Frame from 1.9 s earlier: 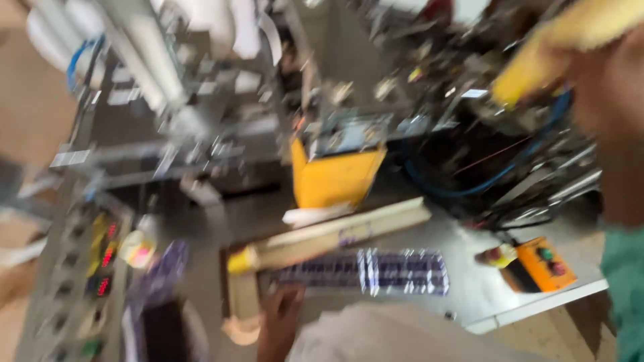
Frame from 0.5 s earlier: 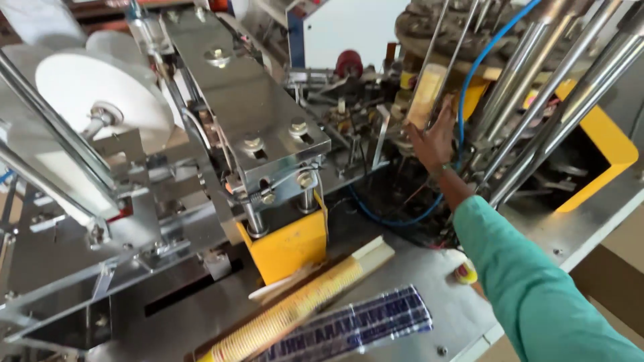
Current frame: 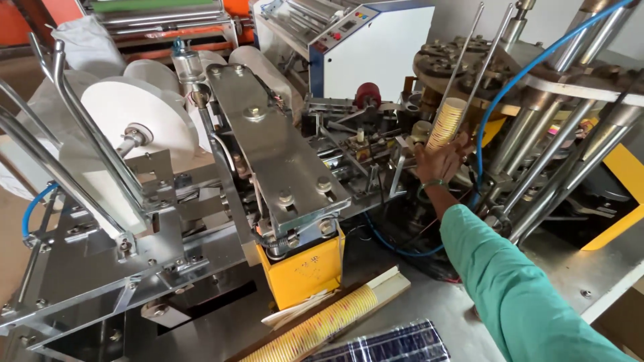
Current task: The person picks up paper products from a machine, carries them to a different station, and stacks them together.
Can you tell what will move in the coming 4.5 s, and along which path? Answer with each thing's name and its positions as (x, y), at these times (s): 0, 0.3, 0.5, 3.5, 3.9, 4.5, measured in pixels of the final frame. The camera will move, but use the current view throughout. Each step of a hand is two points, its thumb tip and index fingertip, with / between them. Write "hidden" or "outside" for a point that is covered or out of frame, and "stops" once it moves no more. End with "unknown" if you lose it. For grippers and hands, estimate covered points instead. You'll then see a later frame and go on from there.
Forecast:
short stack of yellow paper cups: (446, 126) (475, 45) hidden hidden hidden hidden
right hand: (417, 146)/(468, 136) (426, 155)/(476, 136) (426, 193)/(465, 170) outside outside outside

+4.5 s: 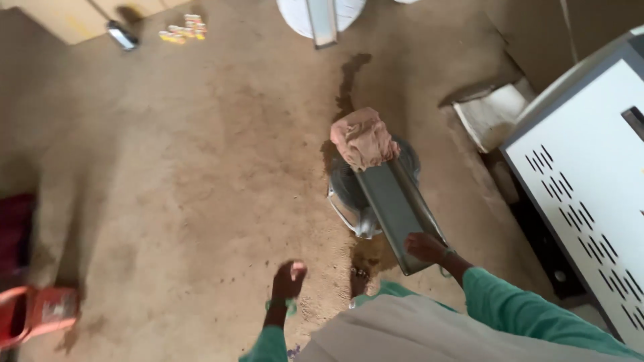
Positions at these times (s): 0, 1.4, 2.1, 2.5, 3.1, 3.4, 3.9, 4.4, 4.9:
pink cloth: (363, 139) (385, 137) (385, 123) (380, 140) (335, 137) stops
stack of white paper cup blanks: hidden hidden (382, 187) (382, 198) (334, 181) (372, 201) (461, 338) outside outside
left hand: (304, 269)/(301, 263) (377, 125)/(375, 128) (384, 105)/(387, 108) (378, 120)/(381, 126) (334, 163)/(361, 167) (359, 186)/(376, 169) (454, 313)/(460, 285) outside outside
right hand: (416, 246)/(417, 250) (372, 197)/(380, 194) (372, 175)/(398, 194) (375, 188)/(400, 206) (336, 191)/(355, 172) (411, 217)/(421, 208) unknown

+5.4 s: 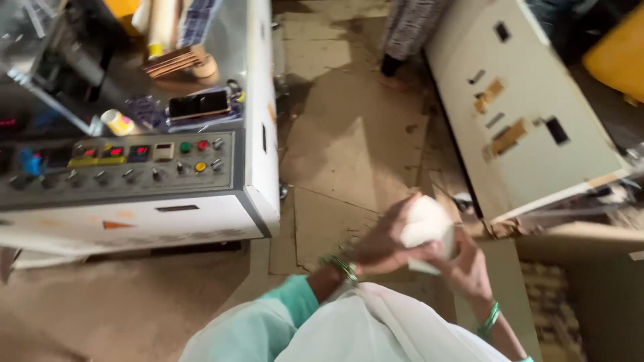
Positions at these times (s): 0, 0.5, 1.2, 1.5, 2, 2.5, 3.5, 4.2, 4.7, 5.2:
stack of white paper cup blanks: (427, 229) (410, 163) (355, 2) (316, 27) (244, 39) (239, 37) (239, 18) stops
thin bunch of white paper blanks: hidden hidden hidden hidden hidden hidden (274, 32) (246, 2) outside outside
left hand: (419, 238)/(420, 210) (401, 159)/(402, 147) (344, 11)/(328, 13) (305, 33)/(301, 42) (238, 53)/(224, 66) (236, 54)/(227, 52) (276, 58)/(270, 56) (234, 58)/(222, 53) (287, 47)/(265, 44) (275, 44)/(264, 40)
right hand: (413, 265)/(435, 236) (427, 191)/(423, 165) (380, 2)/outside (324, 20)/(318, 31) (245, 30)/(243, 36) (242, 43)/(234, 39) (283, 39)/(268, 38) (257, 21)/(239, 9) (282, 27)/(263, 18) (283, 23)/(272, 21)

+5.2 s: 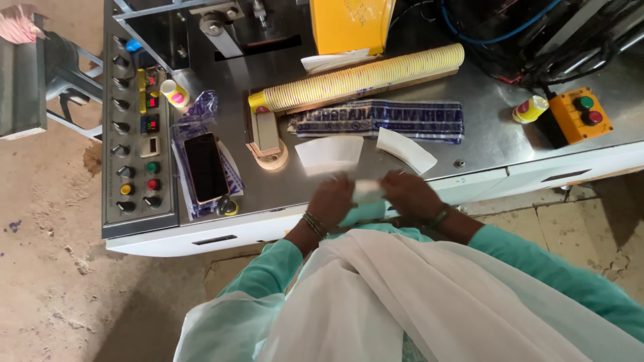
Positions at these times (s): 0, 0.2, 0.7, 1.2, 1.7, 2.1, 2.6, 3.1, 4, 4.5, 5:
thin bunch of white paper blanks: (367, 188) (399, 145) (407, 147) (407, 147) hidden hidden hidden hidden hidden hidden hidden
thin bunch of white paper blanks: hidden hidden (354, 174) (358, 192) (397, 142) (409, 143) (409, 143) hidden hidden hidden hidden
thin bunch of white paper blanks: hidden hidden hidden hidden hidden (354, 179) (362, 193) (398, 140) (412, 137) (412, 137) hidden
thin bunch of white paper blanks: hidden hidden hidden hidden hidden hidden hidden hidden (361, 194) (364, 189) (407, 125)
left hand: (346, 199)/(346, 183) (319, 159)/(319, 134) (338, 187)/(331, 162) (344, 212)/(344, 195) (312, 151)/(312, 133) (345, 196)/(336, 168) (342, 207)/(345, 196) (318, 156)/(316, 134) (349, 209)/(344, 186) (344, 199)/(347, 195) (318, 154)/(317, 141)
right hand: (385, 203)/(385, 185) (407, 169)/(413, 147) (372, 189)/(370, 156) (367, 214)/(368, 188) (407, 166)/(416, 141) (373, 196)/(370, 162) (378, 205)/(374, 192) (408, 164)/(418, 145) (376, 208)/(368, 181) (380, 199)/(376, 189) (412, 149)/(426, 129)

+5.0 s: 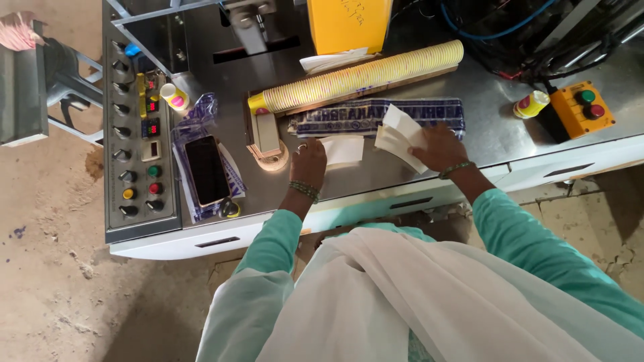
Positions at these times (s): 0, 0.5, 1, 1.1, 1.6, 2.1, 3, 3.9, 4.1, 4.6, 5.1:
thin bunch of white paper blanks: hidden (362, 194) (381, 148) (406, 113) (417, 116) (417, 116) hidden hidden hidden hidden hidden
thin bunch of white paper blanks: hidden hidden hidden hidden (352, 167) (359, 190) (422, 115) (422, 115) hidden hidden hidden
yellow printed paper blanks: hidden hidden hidden hidden hidden hidden (353, 159) (368, 177) (417, 105) (428, 105) (431, 98)
left hand: (317, 156)/(315, 143) (350, 211)/(343, 187) (329, 169)/(331, 145) (316, 155)/(316, 136) (328, 173)/(325, 155) (347, 210)/(345, 193) (324, 169)/(321, 150) (345, 189)/(351, 170) (340, 175)/(337, 135) (327, 162)/(314, 137) (346, 203)/(338, 175)
right hand: (410, 149)/(424, 129) (377, 207)/(369, 179) (402, 165)/(406, 152) (414, 144)/(424, 126) (374, 179)/(373, 148) (373, 207)/(370, 182) (381, 173)/(381, 145) (388, 188)/(388, 174) (422, 136)/(437, 116) (399, 142)/(409, 119) (374, 202)/(365, 172)

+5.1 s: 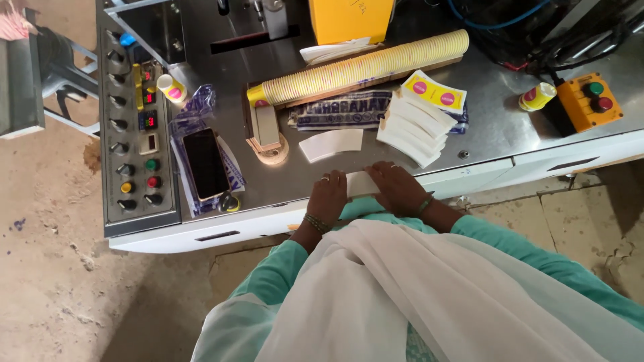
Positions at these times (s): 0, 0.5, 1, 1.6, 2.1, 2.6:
stack of white paper cup blanks: (331, 144) (331, 144) (331, 144) (331, 144) (331, 144) (348, 162)
thin bunch of white paper blanks: (360, 183) (368, 191) (418, 111) (424, 109) (424, 109) hidden
thin bunch of white paper blanks: hidden hidden hidden (362, 191) (373, 179) (409, 110)
left hand: (348, 200)/(340, 172) (345, 199)/(347, 188) (326, 160)/(315, 136) (346, 202)/(345, 186) (348, 189)/(349, 173) (340, 178)/(324, 156)
right hand: (376, 199)/(367, 169) (386, 195)/(382, 186) (419, 135)/(439, 106) (378, 199)/(371, 175) (394, 185)/(388, 172) (406, 147)/(416, 121)

